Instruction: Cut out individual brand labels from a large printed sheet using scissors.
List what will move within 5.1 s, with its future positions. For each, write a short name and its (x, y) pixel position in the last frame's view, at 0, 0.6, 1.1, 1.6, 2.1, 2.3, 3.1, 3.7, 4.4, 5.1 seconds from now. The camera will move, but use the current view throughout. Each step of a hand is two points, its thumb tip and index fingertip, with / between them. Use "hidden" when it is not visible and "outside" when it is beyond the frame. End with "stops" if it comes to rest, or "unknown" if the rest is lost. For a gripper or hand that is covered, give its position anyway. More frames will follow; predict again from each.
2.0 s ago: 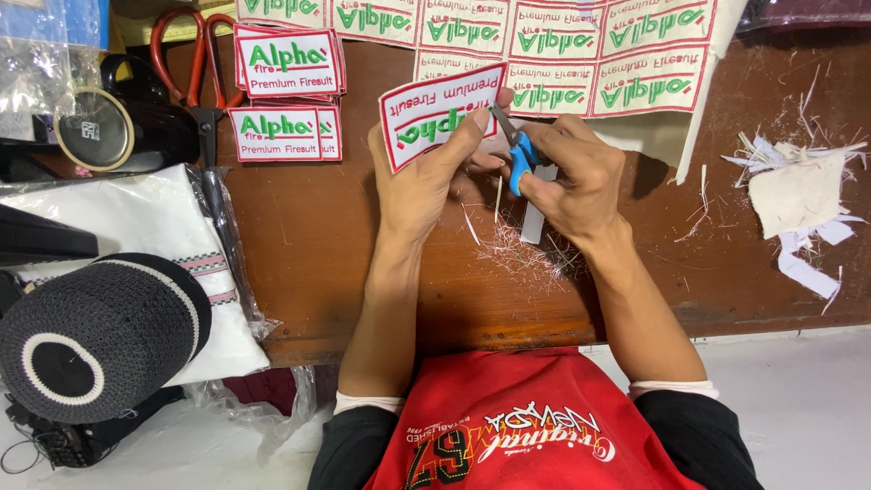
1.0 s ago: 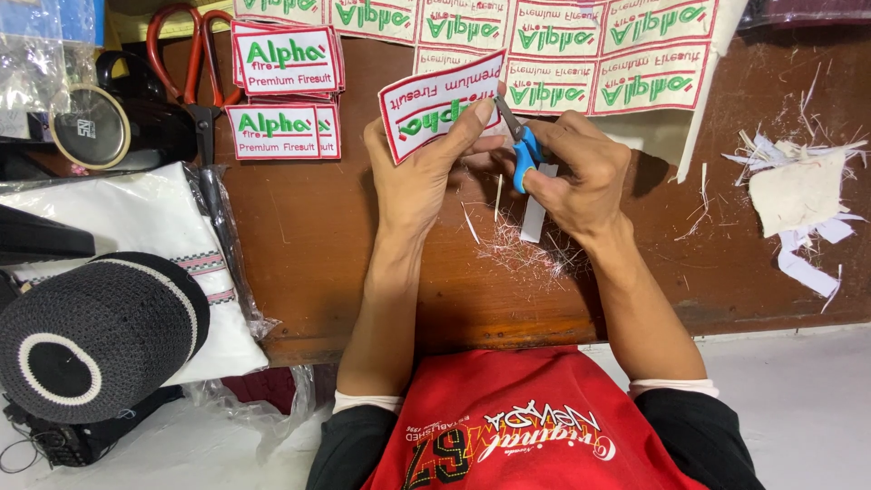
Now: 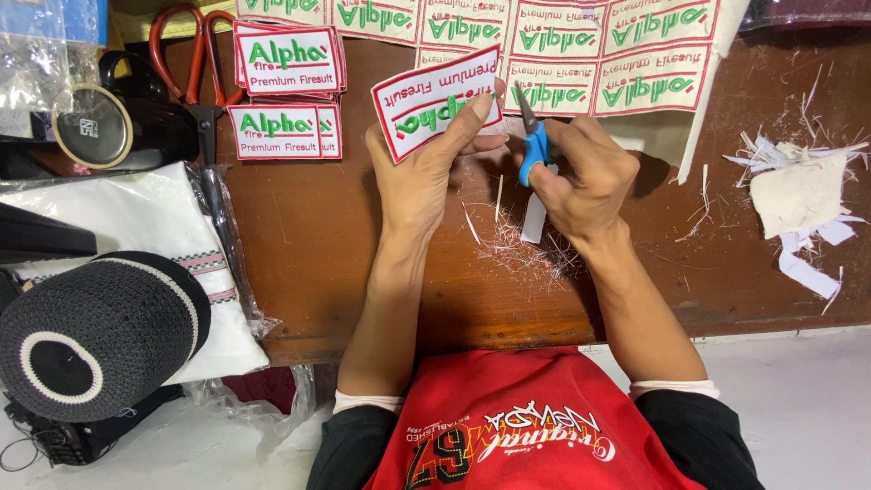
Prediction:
blue-handled scissors: (533, 140) (541, 138) (567, 136) (563, 141) (553, 141) (558, 141) (558, 142) (558, 137) (499, 190) (619, 104)
single cut Alpha label: (435, 102) (388, 83) (327, 116) (288, 146) (288, 136) (289, 130) (303, 132) (303, 128) (306, 151) (306, 151)
left hand: (486, 101)/(483, 80) (437, 88)/(416, 65) (296, 135)/(253, 107) (247, 110)/(206, 100) (328, 136)/(237, 108) (331, 125)/(227, 97) (352, 126)/(249, 102) (353, 133)/(237, 88) (527, 190)/(521, 196) outside
right hand: (531, 146)/(534, 137) (543, 145)/(547, 139) (551, 129)/(566, 130) (547, 140)/(562, 141) (536, 139)/(559, 139) (537, 138)/(560, 139) (538, 137)/(563, 141) (546, 139)/(561, 134) (496, 205)/(508, 176) (605, 136)/(647, 106)

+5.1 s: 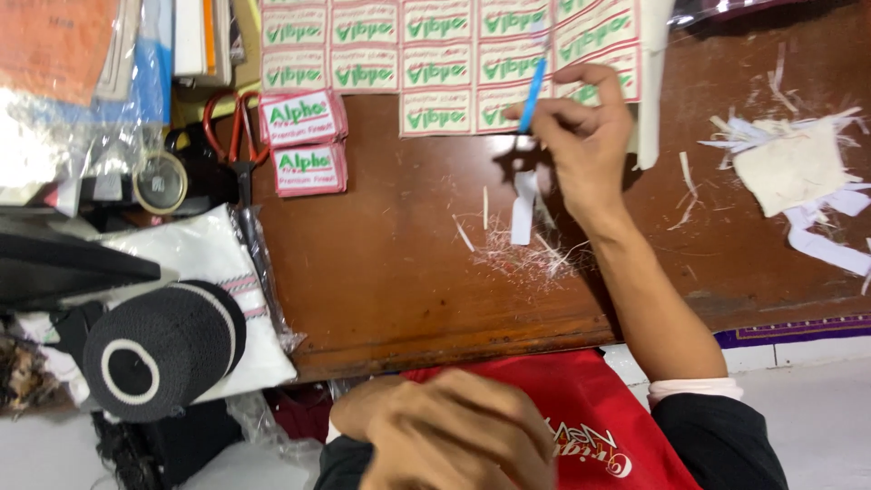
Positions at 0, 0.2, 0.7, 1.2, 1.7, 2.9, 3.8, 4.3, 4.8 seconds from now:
blue-handled scissors: (535, 87) (532, 96) (524, 105) (508, 143) (497, 175) (504, 169) (501, 162) stops
left hand: outside outside (340, 489)/(400, 473) (452, 113)/(374, 108) (438, 114)/(406, 110) (482, 101)/(456, 95) (494, 108)/(476, 109) stops
right hand: (534, 117)/(554, 83) (525, 118)/(551, 89) (509, 131)/(513, 101) (495, 172)/(493, 151) (482, 198)/(486, 184) (489, 182)/(487, 189) (476, 170)/(483, 177) stops

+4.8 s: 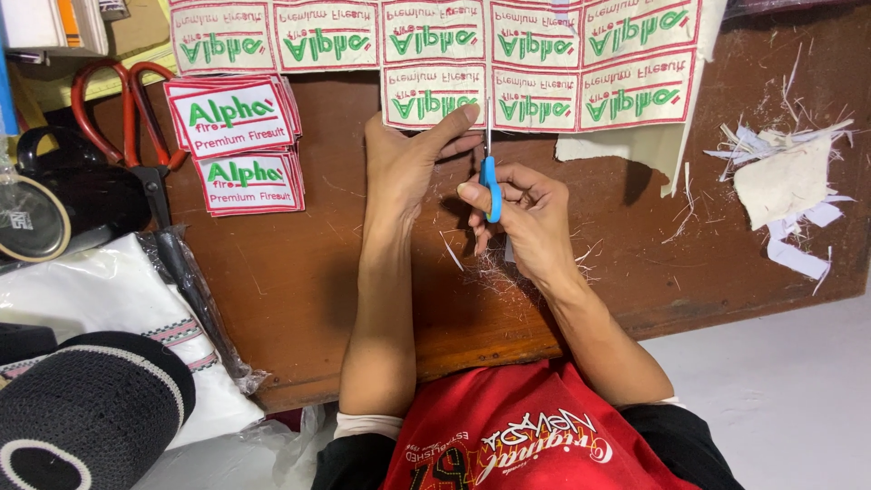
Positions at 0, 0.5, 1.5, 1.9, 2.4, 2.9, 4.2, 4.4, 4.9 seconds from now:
blue-handled scissors: (490, 176) (489, 175) (490, 167) (489, 164) (489, 160) (489, 157) (517, 178) (545, 249) (559, 331)
large sheet of Alpha labels: (446, 41) (448, 41) (448, 43) (448, 39) (447, 38) (448, 34) (477, 3) (472, 71) (461, 218)
left hand: (485, 108)/(461, 103) (487, 109)/(462, 103) (491, 110)/(464, 103) (490, 104)/(465, 102) (489, 103)/(461, 103) (489, 104)/(462, 102) outside (415, 101)/(387, 56) (435, 287)/(387, 253)
right hand: (460, 187)/(468, 186) (458, 188)/(466, 186) (462, 180)/(470, 179) (459, 176)/(470, 176) (461, 174)/(470, 174) (459, 173)/(470, 170) (484, 196)/(489, 183) (511, 269)/(516, 241) (533, 357)/(538, 324)

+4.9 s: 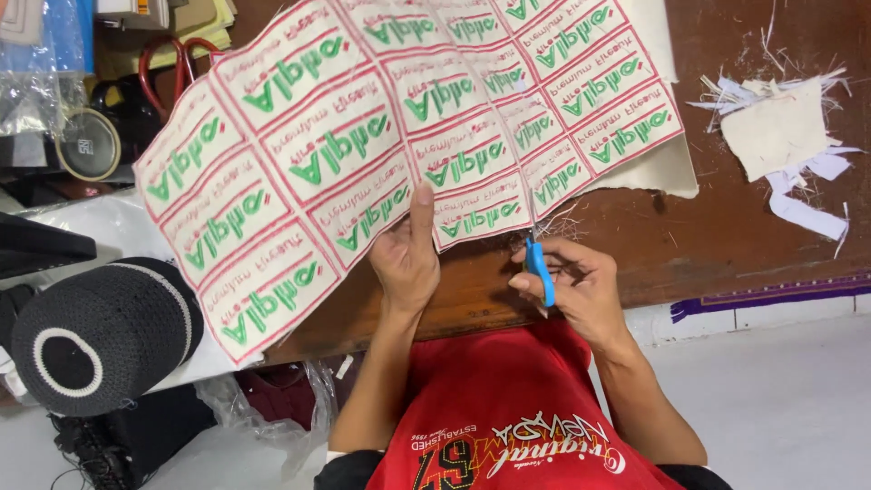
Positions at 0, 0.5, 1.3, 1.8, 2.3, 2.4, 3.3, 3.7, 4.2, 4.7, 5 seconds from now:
blue-handled scissors: (536, 259) (539, 295) (538, 293) (534, 278) (535, 263) (536, 263) (536, 263) (521, 269) (537, 280) (539, 288) (539, 291)
large sheet of Alpha labels: (435, 129) (445, 186) (468, 183) (468, 161) (467, 153) (468, 152) (455, 153) (434, 157) (467, 161) (487, 161) (495, 165)
left hand: (422, 205)/(381, 167) (426, 262)/(371, 238) (474, 264)/(487, 250) (511, 238)/(490, 222) (511, 235)/(483, 213) (510, 234)/(483, 211) (518, 233)/(492, 215) (493, 215)/(470, 197) (506, 247)/(480, 201) (508, 253)/(484, 213) (517, 259)/(489, 218)
right hand: (512, 281)/(519, 255) (527, 328)/(524, 305) (529, 326)/(529, 304) (521, 315)/(519, 286) (518, 298)/(519, 268) (520, 297)/(524, 269) (514, 305)/(518, 277) (503, 308)/(507, 281) (512, 315)/(520, 280) (512, 322)/(520, 289) (512, 322)/(520, 292)

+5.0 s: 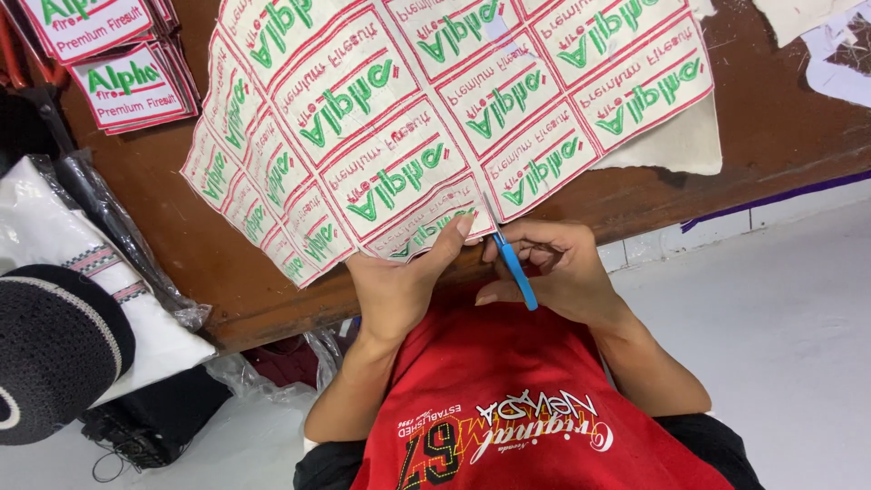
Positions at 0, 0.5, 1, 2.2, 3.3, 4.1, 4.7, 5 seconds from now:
left hand: (473, 223)/(431, 175) (467, 225)/(432, 183) (471, 227)/(439, 188) (471, 231)/(434, 187) (465, 235)/(429, 191) stops

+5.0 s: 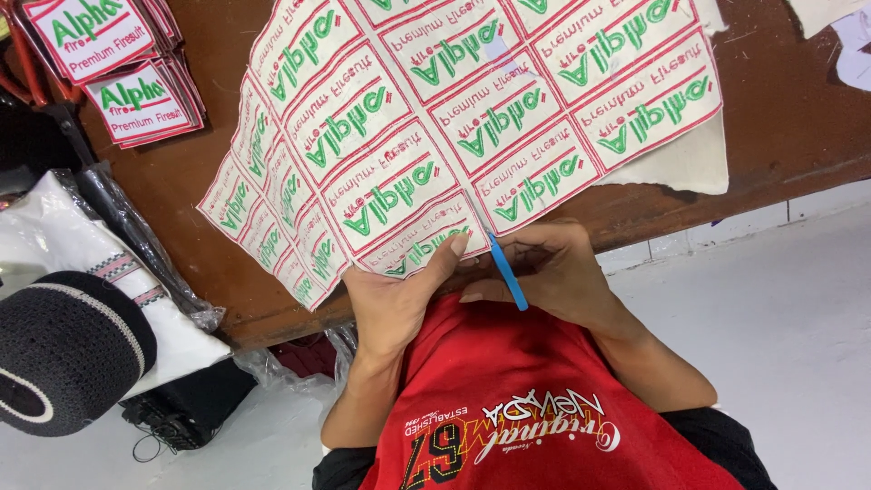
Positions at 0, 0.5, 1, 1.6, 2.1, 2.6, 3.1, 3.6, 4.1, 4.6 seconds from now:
large sheet of Alpha labels: (425, 112) (425, 113) (425, 113) (426, 115) (427, 115) (424, 118) (424, 119) (408, 116) stops
right hand: (470, 297)/(477, 267) (469, 290)/(481, 269) (473, 291)/(483, 268) (465, 287)/(478, 265) (464, 287)/(473, 259) (452, 291)/(461, 264) (454, 286)/(463, 259) (447, 281)/(460, 262) (442, 283)/(455, 259) (449, 276)/(461, 256)

